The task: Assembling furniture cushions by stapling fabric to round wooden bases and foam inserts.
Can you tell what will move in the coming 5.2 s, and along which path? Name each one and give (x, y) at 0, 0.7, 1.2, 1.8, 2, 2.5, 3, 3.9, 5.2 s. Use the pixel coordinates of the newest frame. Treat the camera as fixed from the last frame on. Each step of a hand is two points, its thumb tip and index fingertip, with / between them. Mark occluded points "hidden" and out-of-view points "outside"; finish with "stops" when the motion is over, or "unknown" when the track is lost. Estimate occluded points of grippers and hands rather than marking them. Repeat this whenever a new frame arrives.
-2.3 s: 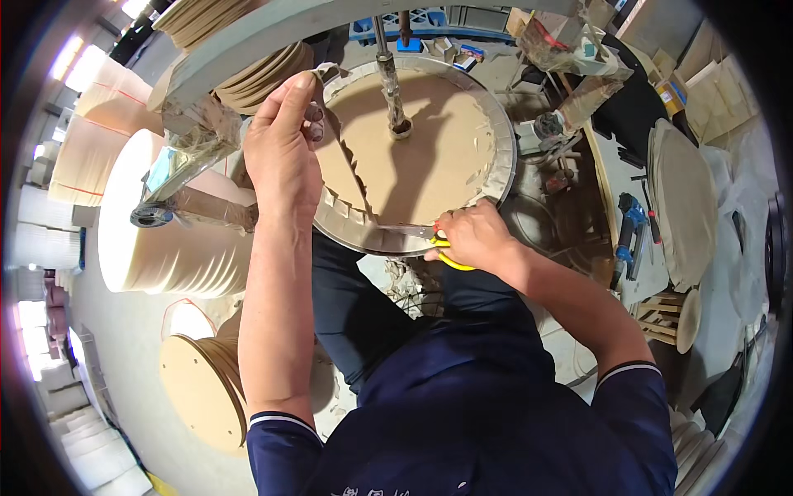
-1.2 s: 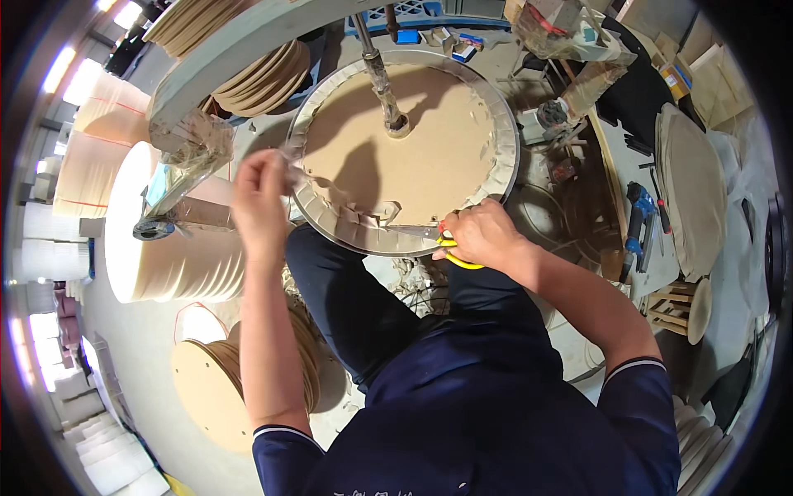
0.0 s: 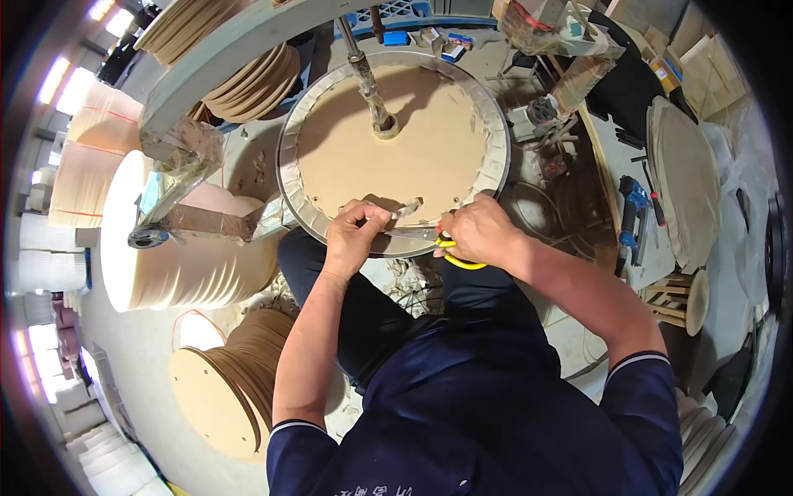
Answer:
yellow and red handled scissors: (434, 238) (441, 238) (428, 241) (433, 275) (464, 263) (541, 258) (553, 279) (573, 272) (563, 260)
long beige fabric strip: (394, 213) (399, 207) (376, 196) (197, 270) (247, 309) hidden hidden hidden hidden
left hand: (388, 220)/(386, 221) (388, 188)/(392, 190) (359, 165)/(364, 167) (153, 306)/(156, 282) (229, 314)/(226, 303) (296, 285)/(294, 276) (428, 253)/(423, 226) (374, 266)/(364, 242) (401, 158)/(398, 154)
right hand: (440, 260)/(456, 228) (448, 255)/(468, 227) (432, 264)/(453, 234) (430, 291)/(457, 272) (457, 277)/(484, 268) (525, 255)/(536, 267) (540, 274)/(552, 282) (549, 277)/(562, 276) (549, 260)/(557, 266)

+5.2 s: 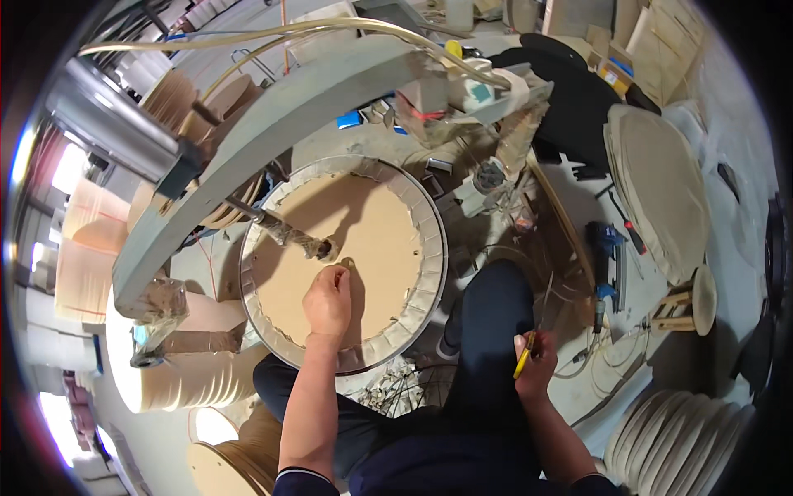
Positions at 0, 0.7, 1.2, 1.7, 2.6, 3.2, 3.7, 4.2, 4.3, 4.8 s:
yellow and red handled scissors: (534, 335) (525, 339) (572, 322) (617, 289) hidden hidden hidden hidden hidden hidden
round wooden cushion base with beige edging: (343, 263) (343, 263) (343, 263) (343, 263) (342, 264) (351, 260) (350, 254) (335, 261) (340, 255) (325, 265)
small beige fabric scrap: (347, 264) (403, 269) hidden hidden hidden hidden hidden hidden hidden hidden
black fabric circle: (567, 105) (567, 105) (567, 105) (567, 105) (567, 105) (552, 85) (573, 75) (595, 143) (602, 205) (578, 340)
left hand: (350, 273)/(347, 268) (391, 275)/(389, 273) (228, 370)/(232, 363) (245, 398)/(242, 392) (361, 334)/(347, 317) (349, 333)/(340, 318) (348, 333)/(340, 317) (349, 332)/(344, 319) (353, 329)/(349, 317) (348, 321)/(344, 314)
right hand: (518, 339)/(528, 343) (513, 339)/(523, 343) (566, 320)/(570, 324) (622, 304)/(630, 302) (571, 140)/(581, 128) (567, 144)/(569, 134) (613, 124)/(607, 126) (662, 168)/(640, 170) (653, 224)/(637, 212) (646, 304)/(645, 288)

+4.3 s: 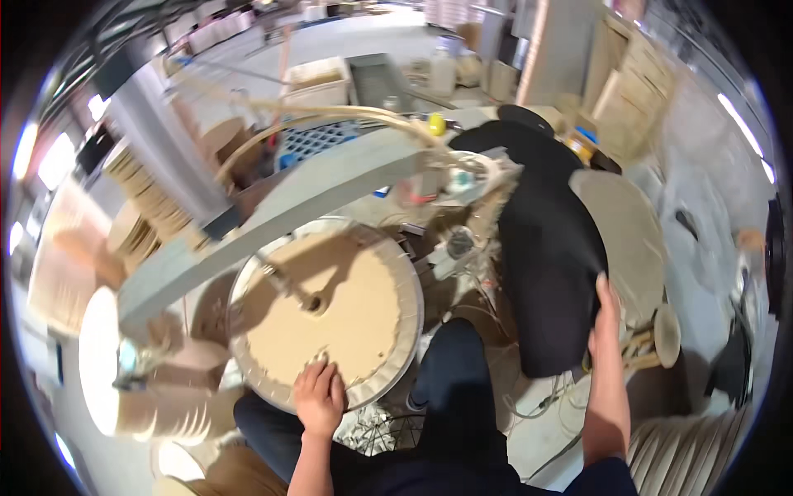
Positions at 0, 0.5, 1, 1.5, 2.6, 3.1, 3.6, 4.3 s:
round wooden cushion base with beige edging: (325, 312) (313, 318) (317, 323) (306, 319) (305, 320) (305, 320) (316, 321) (326, 321)
black fabric circle: (551, 267) (541, 368) (457, 370) (406, 348) (333, 380) (309, 335) (308, 332) (315, 339)
left hand: (335, 378)/(332, 368) (331, 371)/(328, 364) (334, 381)/(332, 375) (333, 381)/(331, 375) (280, 405)/(282, 407) (279, 402)/(273, 399) (280, 394)/(263, 388) (254, 383)/(250, 378)
right hand: (599, 276)/(586, 267) (597, 342)/(596, 329) (508, 363)/(513, 328) (402, 412)/(383, 366) (345, 476)/(326, 442) (422, 358)/(441, 336) (405, 330)/(414, 338) (391, 379)/(401, 380)

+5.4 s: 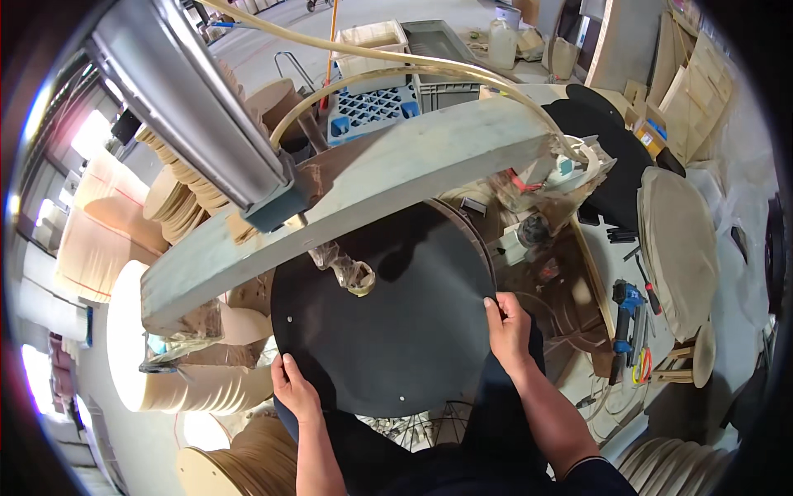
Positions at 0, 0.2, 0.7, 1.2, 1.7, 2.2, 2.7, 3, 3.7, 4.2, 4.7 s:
left hand: (286, 357)/(288, 354) (289, 344)/(288, 347) (290, 344)/(288, 349) (285, 342)/(284, 350) (282, 342)/(280, 347) (279, 342)/(279, 349) (278, 342)/(272, 342) (290, 332)/(287, 334) (295, 326)/(296, 334) (295, 324)/(289, 331) (290, 323)/(285, 331)
right hand: (488, 303)/(492, 304) (481, 288)/(487, 292) (478, 286)/(486, 292) (482, 278)/(489, 286) (454, 296)/(464, 300) (478, 283)/(489, 292) (474, 285)/(490, 283) (490, 282)/(500, 267) (496, 270)/(500, 257) stops

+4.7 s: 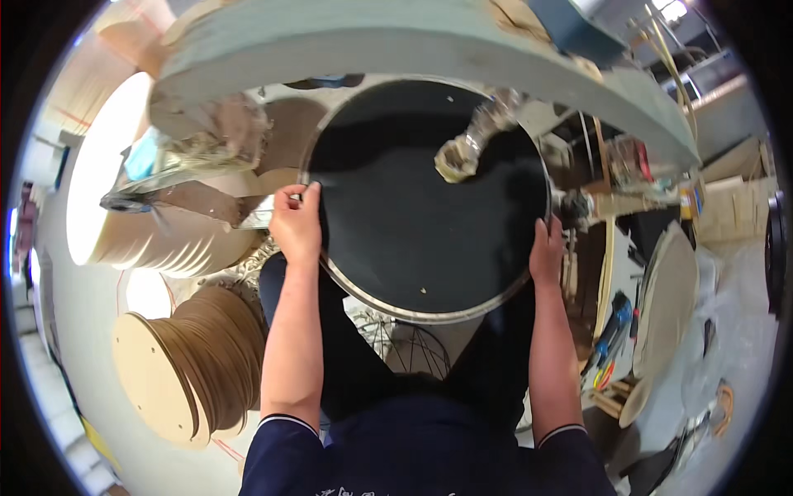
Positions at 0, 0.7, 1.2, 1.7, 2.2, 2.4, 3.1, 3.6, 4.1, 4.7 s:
round wooden cushion base with beige edging: (426, 198) (426, 198) (426, 198) (426, 198) (426, 198) (426, 198) (451, 210) (442, 205) stops
black fabric circle: (426, 196) (429, 200) (430, 199) (430, 200) (428, 198) (429, 199) (454, 208) (443, 202) stops
blue pneumatic staple gun: (612, 332) (612, 332) (612, 332) (612, 332) (612, 332) (612, 332) (612, 332) (613, 326) (621, 331) (511, 332)
left hand: (314, 186)/(302, 193) (312, 184)/(300, 193) (312, 182)/(301, 191) (309, 181)/(298, 190) (305, 189)/(293, 200) (304, 192)/(291, 202) (415, 317)/(427, 283) (447, 319)/(466, 294) (441, 323)/(462, 299) (443, 329)/(465, 312)
right hand: (540, 220)/(545, 212) (536, 223)/(541, 215) (538, 223)/(541, 215) (536, 220)/(540, 213) (534, 212)/(539, 205) (532, 209)/(538, 201) (534, 208)/(545, 204) (601, 325)/(626, 325) (613, 328)/(613, 326) (499, 351)/(502, 348)

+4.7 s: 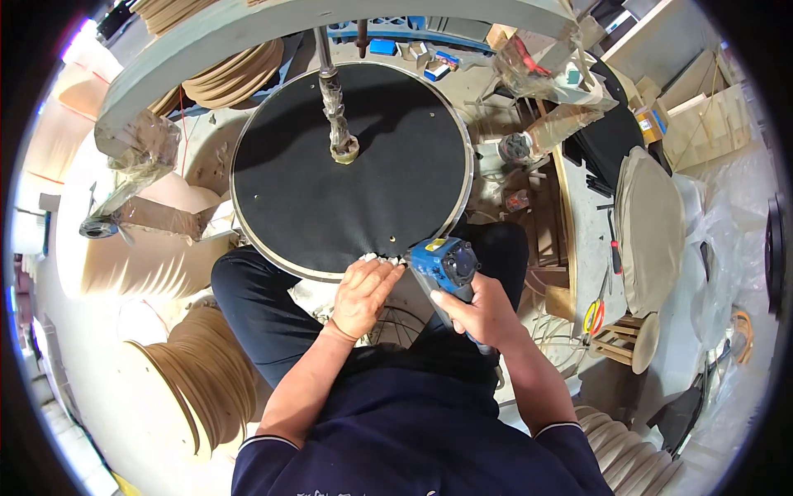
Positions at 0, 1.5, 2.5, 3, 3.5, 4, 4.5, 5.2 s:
blue pneumatic staple gun: (449, 275) (532, 288) (493, 290) (470, 300) (463, 298) (451, 298) (425, 287) (426, 282)
left hand: (385, 289)/(400, 266) (282, 239)/(290, 217) (327, 273)/(327, 262) (361, 274)/(363, 266) (356, 276)/(357, 264) (355, 282)/(359, 269) (354, 291)/(369, 272) (382, 286)/(392, 271)
right hand: (437, 296)/(446, 295) (520, 290)/(516, 284) (481, 305)/(483, 305) (456, 322)/(461, 328) (449, 321)/(457, 327) (437, 324)/(445, 324) (415, 310)/(426, 312) (417, 305)/(430, 300)

